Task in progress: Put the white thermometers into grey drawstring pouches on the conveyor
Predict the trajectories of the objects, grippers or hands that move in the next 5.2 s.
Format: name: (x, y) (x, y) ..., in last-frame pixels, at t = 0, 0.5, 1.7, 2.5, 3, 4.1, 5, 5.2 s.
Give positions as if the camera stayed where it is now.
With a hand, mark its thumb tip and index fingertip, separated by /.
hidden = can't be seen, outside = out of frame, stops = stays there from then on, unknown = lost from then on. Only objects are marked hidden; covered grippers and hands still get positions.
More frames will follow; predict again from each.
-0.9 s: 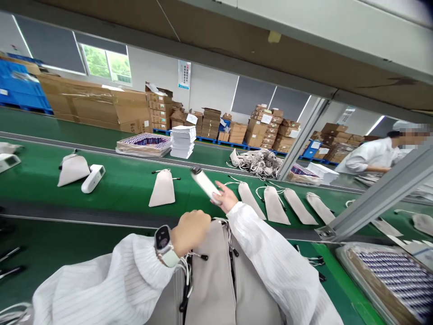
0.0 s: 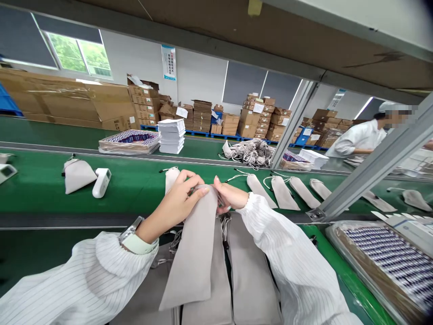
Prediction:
grey drawstring pouch: (194, 248) (202, 249) (239, 213) (248, 181) (296, 191) stops
white thermometer: (101, 182) (101, 182) (101, 182) (101, 182) (166, 180) (204, 193) (236, 172) (204, 204)
grey drawstring pouch: hidden hidden (208, 281) (208, 281) (208, 281) (213, 297) (214, 276) (206, 285)
left hand: (206, 188)/(204, 193) (203, 178)/(206, 191) (217, 202)/(201, 221) (201, 229)/(207, 229) (204, 232)/(214, 229) (234, 268)/(235, 268) (227, 229)/(220, 241) (222, 249)/(219, 255)
right hand: (211, 176)/(204, 201) (212, 203)/(202, 190) (235, 178)/(227, 184) (242, 187)/(248, 175) (171, 190)/(176, 179) (210, 207)/(213, 194) (240, 182)/(253, 170) (212, 215)/(211, 204)

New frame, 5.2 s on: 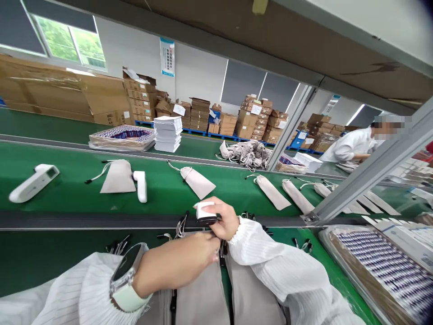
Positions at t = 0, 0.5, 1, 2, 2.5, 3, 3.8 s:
white thermometer: (206, 212) (177, 228) (209, 195) hidden hidden hidden hidden
grey drawstring pouch: (202, 293) (195, 306) (192, 293) (223, 248) (255, 189) (264, 194) (264, 194)
white thermometer: (141, 185) (141, 185) (141, 185) (141, 185) (141, 185) (224, 182) (227, 184)
left hand: (219, 254)/(215, 260) (212, 264)/(207, 271) (217, 243)/(212, 253) (207, 190)/(206, 206) unknown
right hand: (209, 218)/(209, 207) (214, 223)/(210, 216) (233, 189)/(244, 175) (234, 187)/(228, 190) (240, 181)/(250, 170) (212, 196)/(211, 188) (220, 175)/(230, 158)

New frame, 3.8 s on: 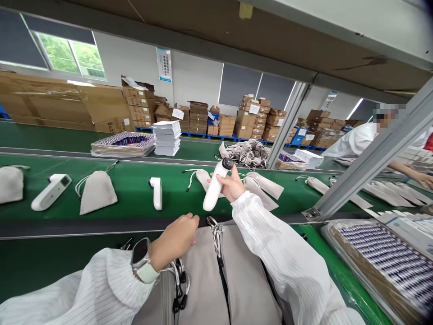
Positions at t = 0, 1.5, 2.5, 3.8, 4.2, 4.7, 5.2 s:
grey drawstring pouch: (203, 275) (251, 275) (260, 239) (258, 183) (278, 195) stops
white thermometer: (156, 192) (156, 192) (156, 192) (156, 192) (238, 189) (237, 185) hidden
grey drawstring pouch: hidden hidden hidden (242, 280) (242, 280) (247, 269) (213, 264)
left hand: (192, 237)/(196, 234) (226, 234)/(233, 241) (240, 233)/(239, 240) (237, 255)/(244, 237) (223, 238)/(224, 238) (232, 221)/(228, 229) (218, 199)/(217, 204)
right hand: (216, 176)/(226, 159) (274, 194)/(285, 179) (278, 185)/(273, 192) (261, 184)/(269, 177) (242, 192)/(241, 177) (238, 180)/(240, 160) (223, 194)/(222, 211)

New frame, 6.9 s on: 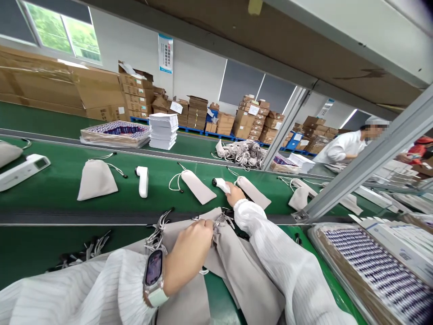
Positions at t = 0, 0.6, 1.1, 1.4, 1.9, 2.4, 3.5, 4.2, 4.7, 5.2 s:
white thermometer: (222, 185) (233, 183) (238, 173) (234, 176) hidden hidden hidden hidden hidden hidden
grey drawstring pouch: (216, 257) (218, 258) (231, 262) (234, 266) (224, 262) (234, 239) (301, 191) stops
white thermometer: (142, 181) (142, 181) (142, 181) (142, 181) (142, 181) (142, 181) (223, 182) (227, 177) hidden hidden
grey drawstring pouch: hidden hidden hidden hidden hidden hidden (219, 272) (228, 263) (191, 266) (193, 256)
left hand: (205, 237)/(210, 237) (203, 252)/(211, 243) (212, 228)/(220, 230) (214, 222)/(220, 226) (207, 202)/(204, 206) (209, 191)/(193, 213) (195, 234)/(202, 236) (217, 211)/(213, 218) (205, 195)/(204, 197) (205, 191)/(212, 202)
right hand: (228, 194)/(226, 182) (236, 191)/(236, 181) (240, 170)/(251, 154) (236, 171)/(244, 154) (215, 195)/(219, 214) (240, 172)/(239, 180) (225, 187)/(228, 176) (223, 178)/(226, 161) (217, 182)/(210, 200) (199, 214)/(197, 200)

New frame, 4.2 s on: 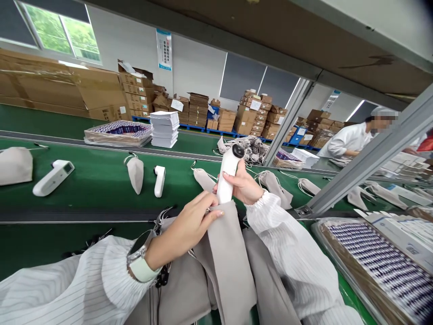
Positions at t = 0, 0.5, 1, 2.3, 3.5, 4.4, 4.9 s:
grey drawstring pouch: (230, 257) (193, 260) (194, 251) (307, 185) stops
white thermometer: (159, 181) (159, 181) (159, 181) (223, 162) (201, 186) (227, 174) hidden
grey drawstring pouch: hidden hidden hidden (202, 271) (201, 282) (204, 269) hidden
left hand: (219, 207)/(215, 214) (207, 191)/(206, 193) (206, 187)/(213, 198) (215, 228)/(206, 236) (216, 245)/(207, 256) (218, 216)/(215, 229) (204, 188)/(200, 195)
right hand: (224, 174)/(227, 157) (218, 179)/(211, 196) (201, 210)/(199, 197) (222, 173)/(228, 161) (199, 177)/(206, 164) (231, 160)/(236, 157) (210, 176)/(207, 196)

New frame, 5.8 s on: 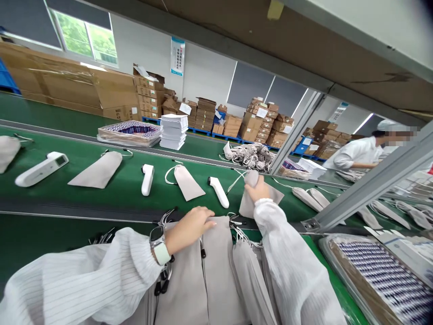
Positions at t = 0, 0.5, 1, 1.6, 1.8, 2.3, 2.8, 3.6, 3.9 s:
grey drawstring pouch: (250, 196) (275, 197) stops
white thermometer: (219, 191) (225, 188) (224, 182) hidden hidden hidden hidden hidden hidden
grey drawstring pouch: (222, 271) (220, 276) (220, 258) (213, 240) (218, 212) (226, 182) (283, 203) stops
white thermometer: (147, 179) (147, 179) (147, 179) (147, 179) (147, 179) (147, 179) (212, 176) (212, 188) (218, 187)
grey drawstring pouch: hidden hidden hidden hidden (220, 281) (220, 281) (218, 264) (221, 283) (219, 274)
left hand: (216, 220)/(217, 216) (213, 223)/(209, 229) (215, 203)/(210, 211) (213, 190)/(211, 211) (217, 195)/(215, 213) (210, 225)/(209, 231) (216, 217)/(209, 224) (225, 252)/(227, 254) (219, 231)/(224, 237)
right hand: (249, 184)/(257, 174) (224, 189)/(228, 177) (226, 175)/(224, 174) (223, 188)/(216, 195) (218, 194)/(216, 188) (224, 186)/(227, 177) (213, 179)/(218, 165) (203, 197)/(215, 184) (220, 185)/(233, 173)

